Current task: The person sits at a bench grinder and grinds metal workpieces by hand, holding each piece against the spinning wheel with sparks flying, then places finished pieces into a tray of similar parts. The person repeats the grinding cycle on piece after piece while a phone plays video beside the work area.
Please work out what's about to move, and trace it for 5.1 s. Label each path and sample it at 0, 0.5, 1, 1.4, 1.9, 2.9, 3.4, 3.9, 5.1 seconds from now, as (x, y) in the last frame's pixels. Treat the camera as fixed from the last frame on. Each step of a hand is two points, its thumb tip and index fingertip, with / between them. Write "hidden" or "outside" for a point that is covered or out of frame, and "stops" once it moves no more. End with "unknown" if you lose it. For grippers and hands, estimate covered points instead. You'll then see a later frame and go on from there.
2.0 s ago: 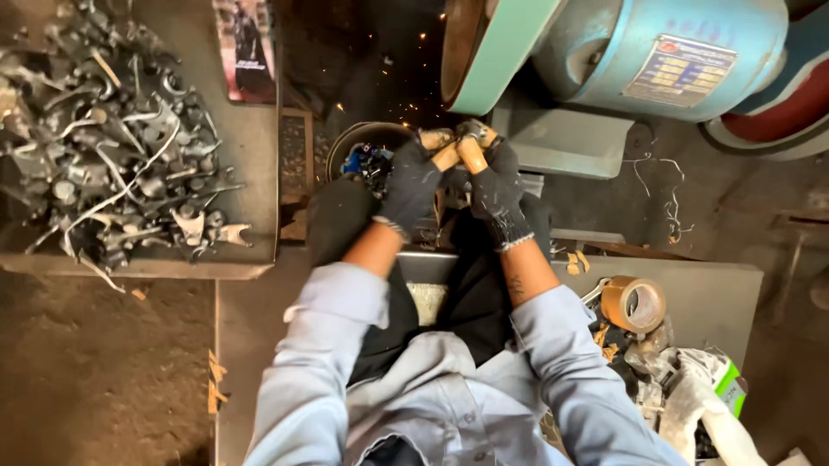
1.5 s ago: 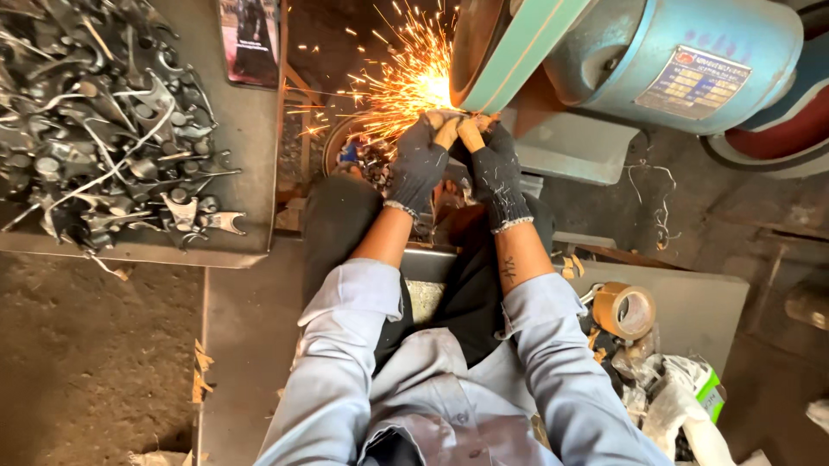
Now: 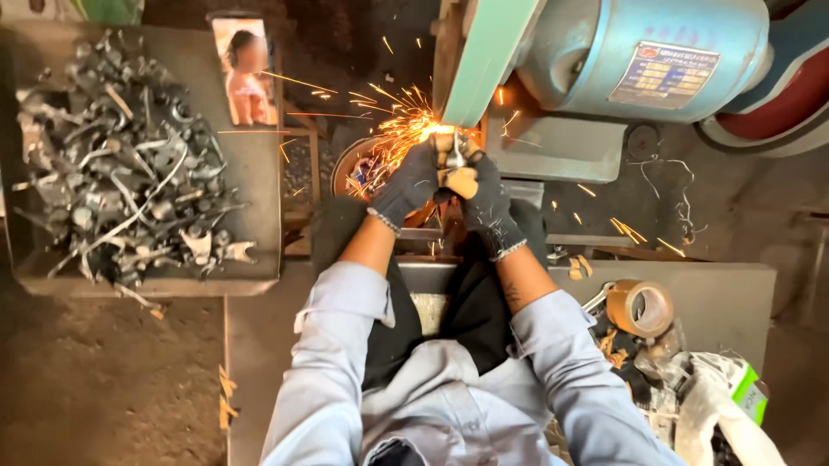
metal shift fork: (455, 153) (450, 179) (461, 169) (448, 147) (441, 148) hidden hidden hidden hidden
metal shift fork: hidden hidden hidden hidden hidden hidden (408, 195) (435, 132) (470, 141)
left hand: (467, 167)/(472, 150) (452, 216)/(442, 167) (466, 200)/(471, 179) (449, 154)/(457, 153) (439, 163)/(435, 150) (291, 187)/(296, 156) (407, 203)/(398, 185) (436, 142)/(426, 129) (468, 156)/(462, 133)
right hand: (447, 173)/(442, 150) (444, 207)/(444, 169) (450, 194)/(446, 178) (440, 170)/(441, 153) (444, 158)/(438, 166) (462, 178)/(466, 162) (420, 199)/(413, 185) (444, 129)/(426, 136) (481, 150)/(492, 125)

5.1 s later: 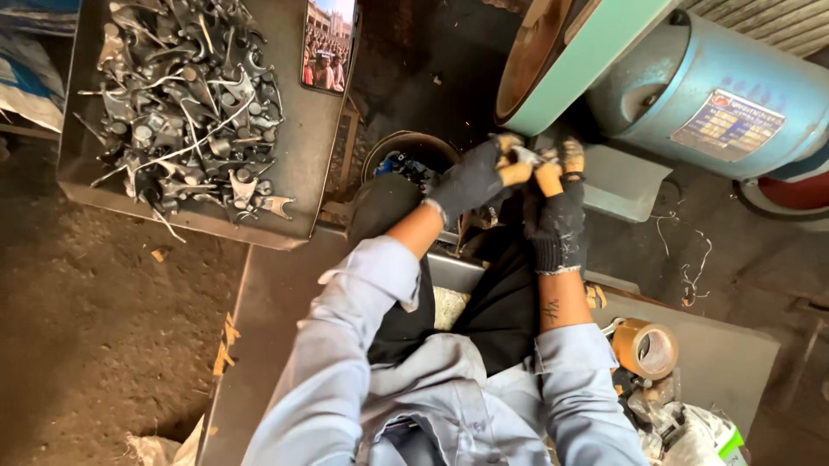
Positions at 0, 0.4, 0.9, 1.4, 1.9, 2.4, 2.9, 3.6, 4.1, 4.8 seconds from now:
metal shift fork: (528, 155) (507, 142) (506, 144) (513, 147) (503, 140) (529, 149) (513, 177) (516, 172) (503, 212) (506, 157)
left hand: (525, 169)/(522, 146) (497, 164)/(494, 148) (502, 163)/(491, 157) (495, 160)/(510, 159) (489, 149)/(497, 138) (517, 161)/(519, 149) (500, 205)/(508, 169) (518, 210)/(529, 172) (509, 254)/(512, 203) (509, 143)/(524, 158)
right hand: (539, 166)/(553, 144) (512, 153)/(502, 142) (516, 141)/(502, 143) (502, 149)/(495, 153) (510, 148)/(504, 145) (540, 161)/(528, 154) (505, 198)/(524, 179) (505, 171)/(508, 147) (499, 247)/(505, 213) (486, 174)/(493, 152)

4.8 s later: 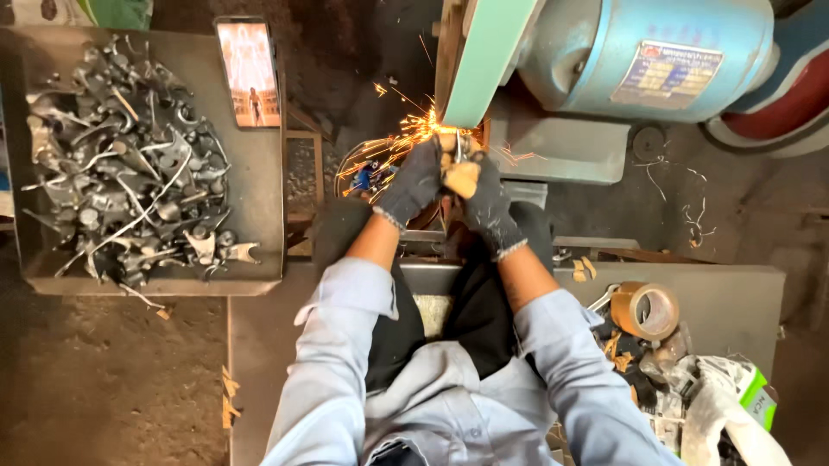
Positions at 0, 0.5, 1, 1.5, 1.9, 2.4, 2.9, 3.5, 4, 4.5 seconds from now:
metal shift fork: (457, 150) (469, 176) (460, 133) (487, 123) hidden hidden hidden hidden hidden hidden
metal shift fork: (241, 252) (241, 252) (241, 252) (241, 252) (297, 230) (377, 197) (451, 165) (466, 134) (477, 131) (459, 149)
left hand: (456, 136)/(475, 147) (477, 213)/(485, 168) (451, 143)/(450, 140) (495, 135)/(491, 147) (284, 237)/(280, 228) (371, 202)/(361, 182) (450, 182)/(445, 170) (464, 134)/(467, 136) (483, 132)/(481, 134) (454, 167)/(454, 151)
right hand: (442, 172)/(444, 148) (464, 192)/(459, 169) (463, 142)/(472, 141) (505, 112)/(491, 117) (454, 195)/(455, 184) (418, 214)/(413, 187) (456, 175)/(439, 164) (480, 140)/(475, 141) (497, 132)/(489, 134) (466, 155)/(468, 136)

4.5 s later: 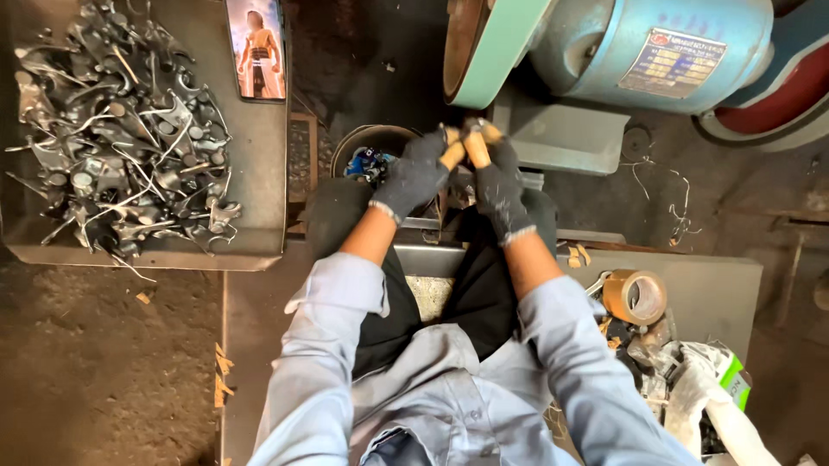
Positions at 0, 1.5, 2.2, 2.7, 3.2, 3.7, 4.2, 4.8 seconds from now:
metal shift fork: (466, 131) (459, 115) (491, 126) (474, 139) (477, 161) (470, 183) (463, 125) (462, 126)
left hand: (458, 151)/(458, 135) (451, 125)/(452, 118) (485, 137)/(481, 129) (473, 150)/(482, 143) (476, 197)/(482, 153) (481, 218)/(474, 163) (462, 139)/(471, 134) (457, 141)/(452, 136)
right hand: (471, 139)/(473, 121) (466, 125)/(457, 123) (500, 141)/(498, 129) (466, 158)/(466, 130) (473, 170)/(467, 134) (482, 211)/(474, 187) (456, 135)/(454, 144) (467, 136)/(468, 132)

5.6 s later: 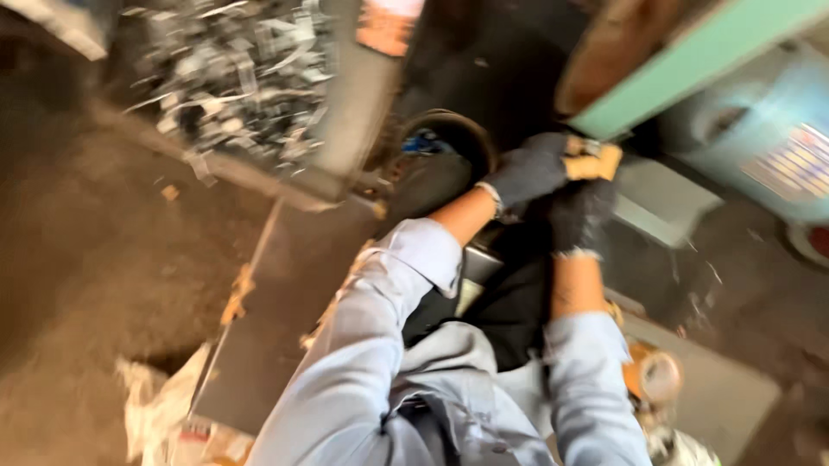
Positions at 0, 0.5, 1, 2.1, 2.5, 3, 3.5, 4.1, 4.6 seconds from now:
metal shift fork: (299, 139) (296, 123) (292, 98) (522, 200) (545, 169) (563, 139) (560, 135) (563, 177) (558, 140)
left hand: (593, 165)/(588, 153) (309, 151)/(306, 126) (308, 121)/(297, 105) (513, 206)/(516, 212) (520, 191)/(509, 174) (544, 152)/(551, 151) (548, 140)/(546, 136) (542, 192)/(534, 178) (536, 155)/(539, 144)
right hand: (595, 149)/(583, 140) (477, 209)/(478, 194) (460, 227)/(471, 213) (542, 205)/(544, 182) (558, 172)/(534, 164) (562, 151)/(548, 145) (567, 142)/(554, 140) (562, 177)/(587, 162) (551, 142)/(551, 145)

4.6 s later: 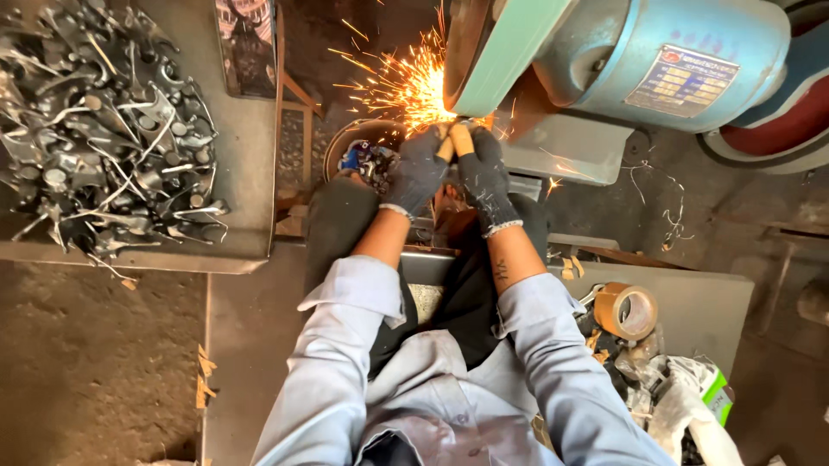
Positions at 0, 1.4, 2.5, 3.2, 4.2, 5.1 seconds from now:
metal shift fork: (460, 124) (461, 121) (464, 164) (458, 147) (465, 161) (461, 138)
left hand: (449, 143)/(448, 131) (450, 129)/(452, 120) (461, 199)/(452, 161) (464, 167)/(472, 148) (467, 199)/(479, 148) (460, 138)/(475, 137)
right hand: (457, 127)/(461, 128) (462, 125)/(455, 126) (460, 183)/(475, 160) (448, 157)/(455, 123) (458, 169)/(452, 150) (448, 149)/(458, 122)

